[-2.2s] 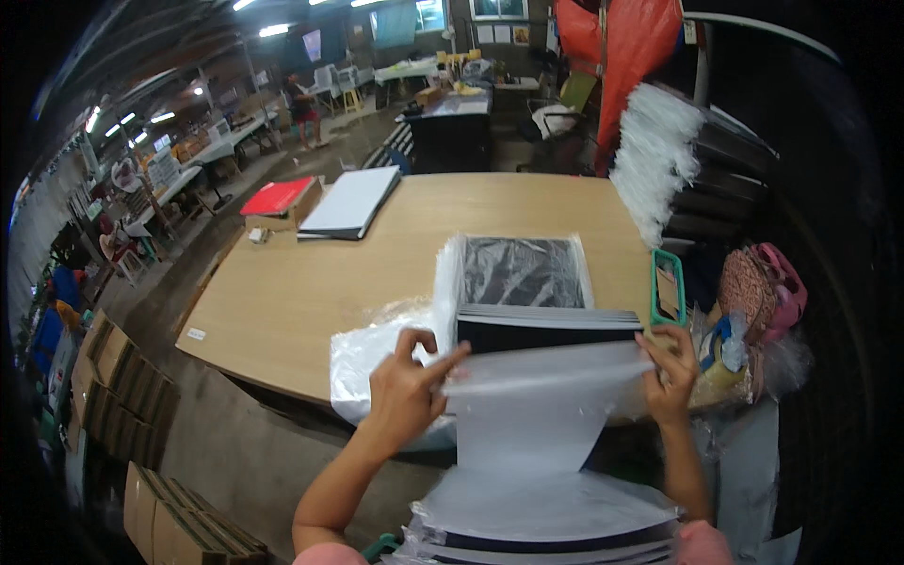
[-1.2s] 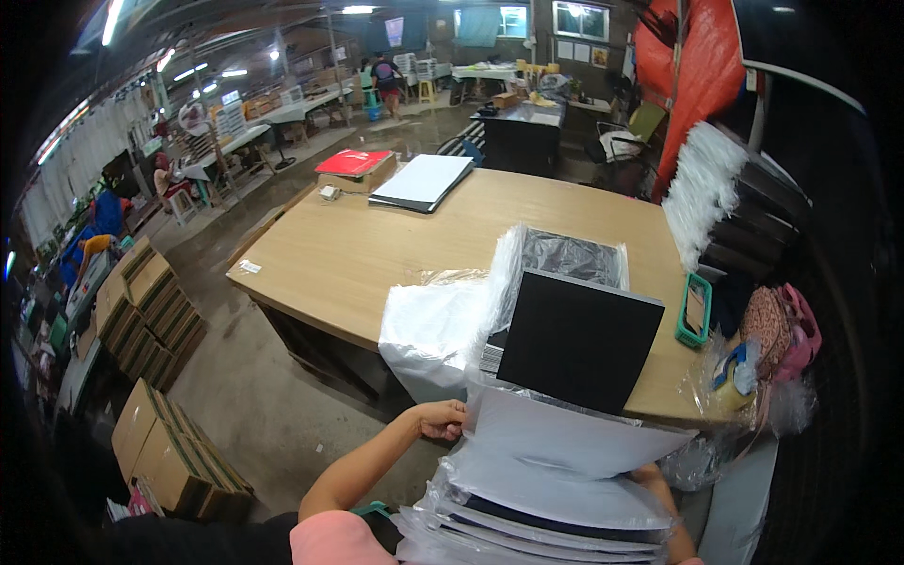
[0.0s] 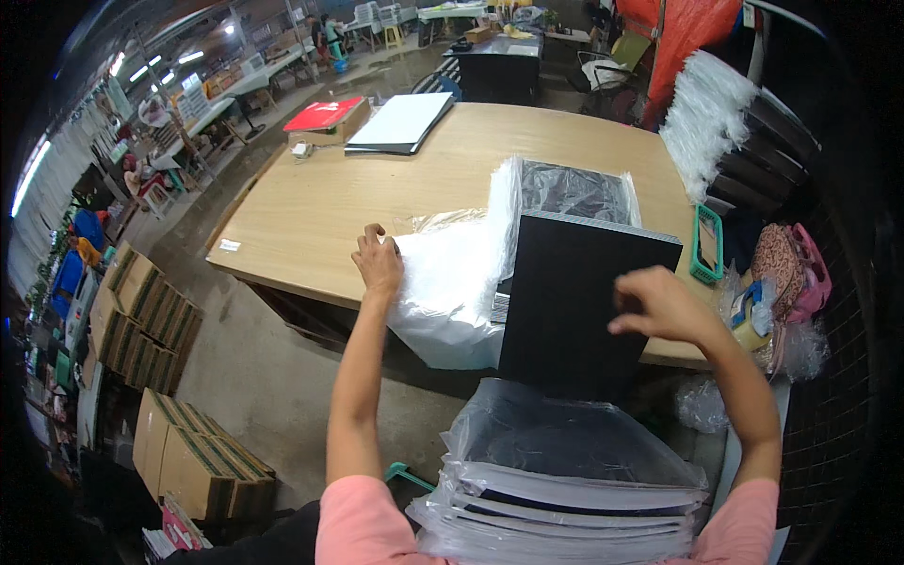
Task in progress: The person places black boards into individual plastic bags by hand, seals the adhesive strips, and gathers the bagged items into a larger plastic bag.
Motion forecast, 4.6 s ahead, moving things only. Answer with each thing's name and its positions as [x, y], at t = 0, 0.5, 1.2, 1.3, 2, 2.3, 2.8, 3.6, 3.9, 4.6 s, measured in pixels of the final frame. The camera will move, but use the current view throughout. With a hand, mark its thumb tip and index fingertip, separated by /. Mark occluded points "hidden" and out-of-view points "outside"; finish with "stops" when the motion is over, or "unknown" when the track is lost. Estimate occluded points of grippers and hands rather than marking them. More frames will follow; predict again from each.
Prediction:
clear plastic bag: [445, 290] [440, 284] [440, 276] [444, 280] [441, 272] [444, 276] [524, 325] [605, 269] [600, 344] [577, 437]
black board: [582, 308] [582, 308] [582, 308] [582, 308] [582, 308] [582, 308] [582, 308] [584, 328] [584, 369] [577, 441]
left hand: [396, 254]/[393, 248] [413, 233]/[392, 207] [429, 206]/[407, 181] [426, 214]/[409, 193] [430, 209]/[416, 185] [451, 221]/[468, 245] [444, 396]/[462, 389] [507, 266]/[529, 240] [508, 320]/[508, 326] [404, 352]/[399, 353]
right hand: [615, 331]/[630, 305] [429, 219]/[432, 211] [447, 186]/[442, 183] [452, 182]/[450, 177] [449, 189]/[443, 188] [442, 188]/[437, 185] [610, 268]/[592, 309] [694, 261]/[691, 251] [697, 342]/[685, 332] [610, 408]/[615, 410]

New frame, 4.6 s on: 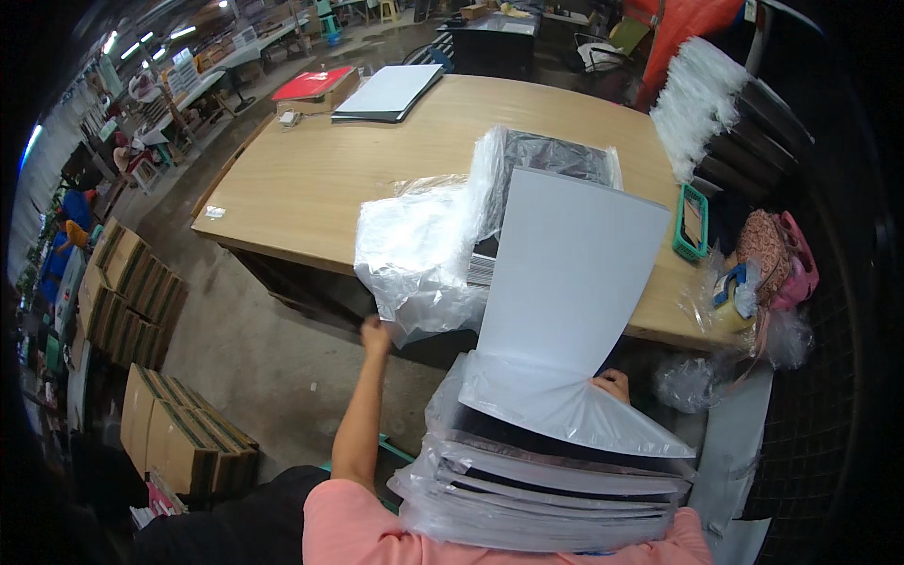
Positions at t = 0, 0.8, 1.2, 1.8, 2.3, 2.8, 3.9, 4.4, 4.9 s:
clear plastic bag: [421, 268] [429, 264] [425, 265] [466, 305] [581, 333] [568, 244] [555, 402] [574, 404] [562, 400]
white-faced board: [568, 275] [568, 275] [568, 275] [568, 275] [568, 275] [555, 279] [555, 406] [575, 408] [563, 404]
clear plastic bag: hidden hidden hidden [388, 231] [388, 231] [388, 231] [388, 231] [388, 231] [406, 256]
left hand: [388, 316]/[384, 317] [403, 181]/[400, 179] [412, 189]/[406, 180] [368, 296]/[421, 307] [485, 350]/[489, 360] [488, 229]/[497, 192] [479, 336]/[474, 347] [395, 288]/[384, 281] [387, 194]/[387, 200]
right hand: [592, 382]/[597, 385] [438, 188]/[437, 168] [440, 170]/[440, 169] [619, 354]/[595, 369] [701, 338]/[684, 344] [659, 268]/[662, 264] [610, 393]/[606, 394] [615, 383]/[624, 381] [538, 285]/[544, 261]

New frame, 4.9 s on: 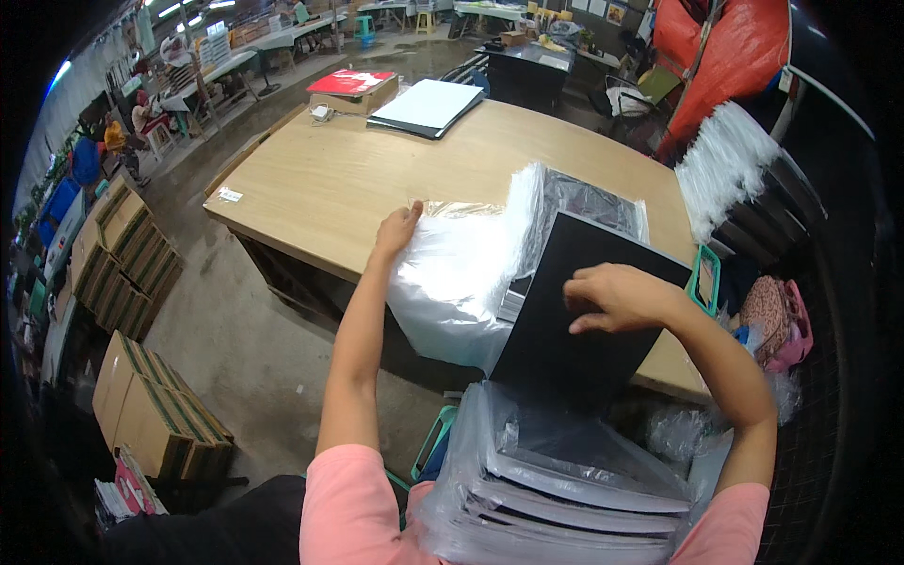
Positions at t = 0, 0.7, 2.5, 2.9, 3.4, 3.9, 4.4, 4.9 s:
clear plastic bag: [445, 282] [448, 254] [642, 318] [644, 320] [623, 394] [588, 447] [585, 450] [604, 443]
black board: [582, 322] [582, 322] [582, 322] [586, 366] [598, 404] [579, 444] [583, 452] [604, 446]
left hand: [424, 212]/[421, 218] [428, 204]/[421, 188] [576, 285]/[568, 274] [559, 302]/[579, 283] [534, 321]/[541, 339] [491, 373]/[487, 389] [423, 325]/[413, 323] [447, 233]/[439, 217]
right hand: [580, 334]/[587, 311] [468, 188]/[470, 183] [714, 350]/[716, 337] [711, 341]/[709, 322] [687, 414]/[676, 414] [622, 442]/[616, 443] [600, 426]/[605, 426] [625, 340]/[633, 317]

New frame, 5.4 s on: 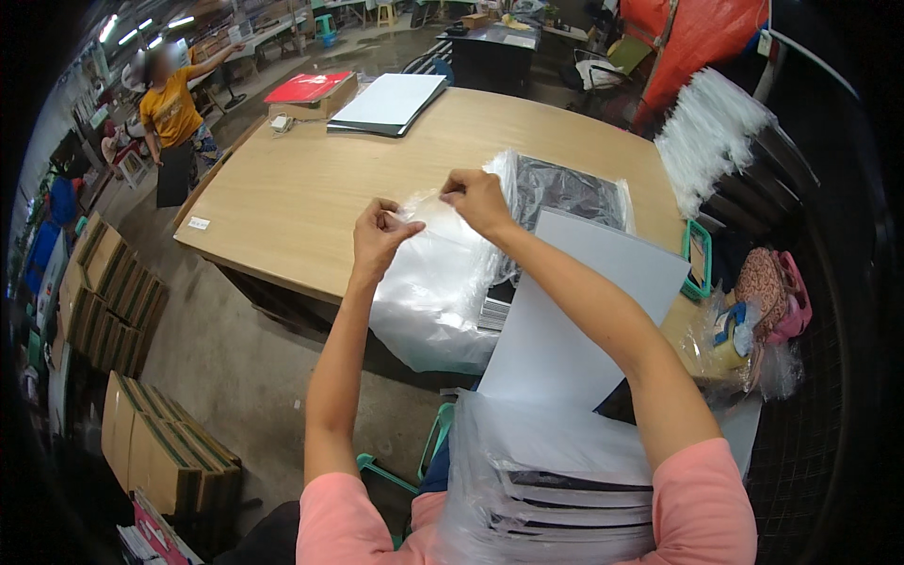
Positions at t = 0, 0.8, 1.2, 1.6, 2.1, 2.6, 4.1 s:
clear plastic bag: [435, 282] [562, 392] [621, 320] [614, 298] [595, 393] [572, 432] [580, 440]
white-faced board: [579, 318] [579, 318] [579, 318] [582, 342] [585, 397] [571, 435] [580, 445]
left hand: [421, 223]/[406, 215] [438, 313]/[453, 362] [545, 271]/[554, 251] [538, 280]/[539, 277] [476, 375]/[481, 377] [440, 337]/[440, 344] [416, 225]/[407, 191]
right hand: [444, 199]/[446, 191] [709, 436]/[691, 447] [709, 343]/[708, 333] [699, 306]/[694, 303] [633, 415]/[625, 418] [603, 419]/[615, 417] [438, 204]/[438, 190]

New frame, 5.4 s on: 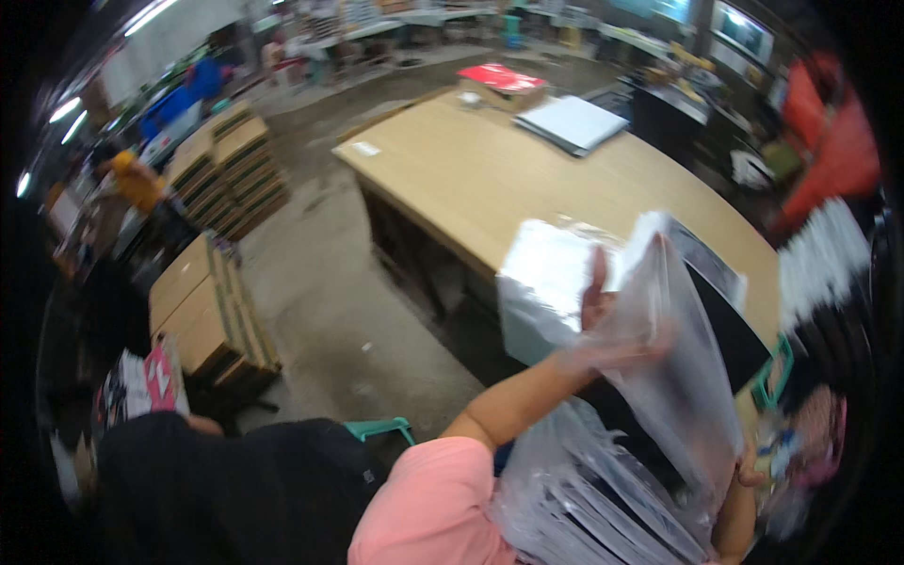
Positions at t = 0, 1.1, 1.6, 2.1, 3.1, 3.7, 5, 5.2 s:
clear plastic bag: [675, 367] [689, 405] [626, 454] [637, 446] [634, 471] stops
black board: [692, 353] [664, 423] [663, 448] [676, 435] [634, 474] stops
clear plastic bag: [544, 290] [544, 290] [544, 290] [544, 290] [544, 290] [561, 289] [591, 334] [680, 384]
left hand: [580, 246]/[652, 256] [646, 338]/[643, 352] [580, 391]/[566, 401] [559, 381]/[547, 397] [526, 261]/[526, 260] [555, 220]/[551, 216] [539, 281]/[579, 318] [612, 360]/[633, 370]
right hand: [724, 432]/[718, 436] [739, 454]/[745, 438] [667, 424]/[668, 409] [651, 424]/[653, 409] [693, 483]/[695, 466] [617, 266]/[618, 251] [693, 417]/[675, 427] [680, 407]/[669, 404]

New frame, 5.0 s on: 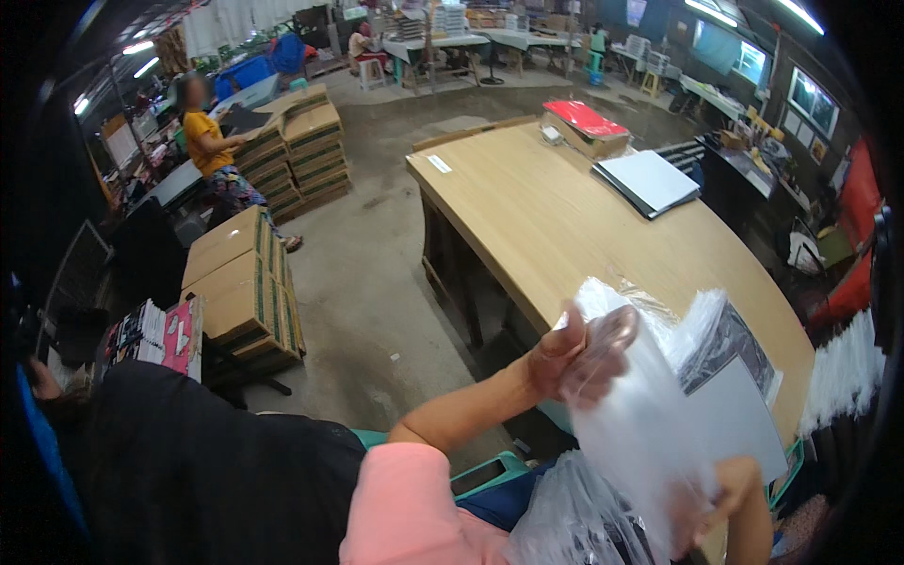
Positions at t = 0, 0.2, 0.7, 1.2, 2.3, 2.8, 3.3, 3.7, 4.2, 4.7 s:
clear plastic bag: [636, 424] [700, 488] [711, 478] [748, 473] [596, 540] [608, 545] stops
white-faced board: [734, 424] [734, 424] [734, 424] [760, 486] [594, 545] [605, 548] stops
clear plastic bag: hidden [600, 342] [600, 342] [600, 342] [600, 342] [609, 362] [614, 355] [627, 360] [630, 352] [630, 361]
left hand: [603, 364]/[630, 409] [649, 456]/[663, 467] [688, 412]/[701, 389] [690, 411]/[722, 409] [555, 441]/[551, 439] [594, 291]/[596, 287] [603, 295]/[621, 277] [652, 286]/[653, 276] [662, 291]/[656, 261] [643, 345]/[629, 364]
right hand: [701, 521]/[682, 526] [692, 505]/[683, 500] [736, 534]/[737, 533] [767, 516]/[777, 500] [621, 542]/[623, 541] [689, 544]/[706, 534] [837, 370]/[839, 362] [661, 314]/[670, 288] [678, 290]/[673, 280] [659, 316]/[658, 316]

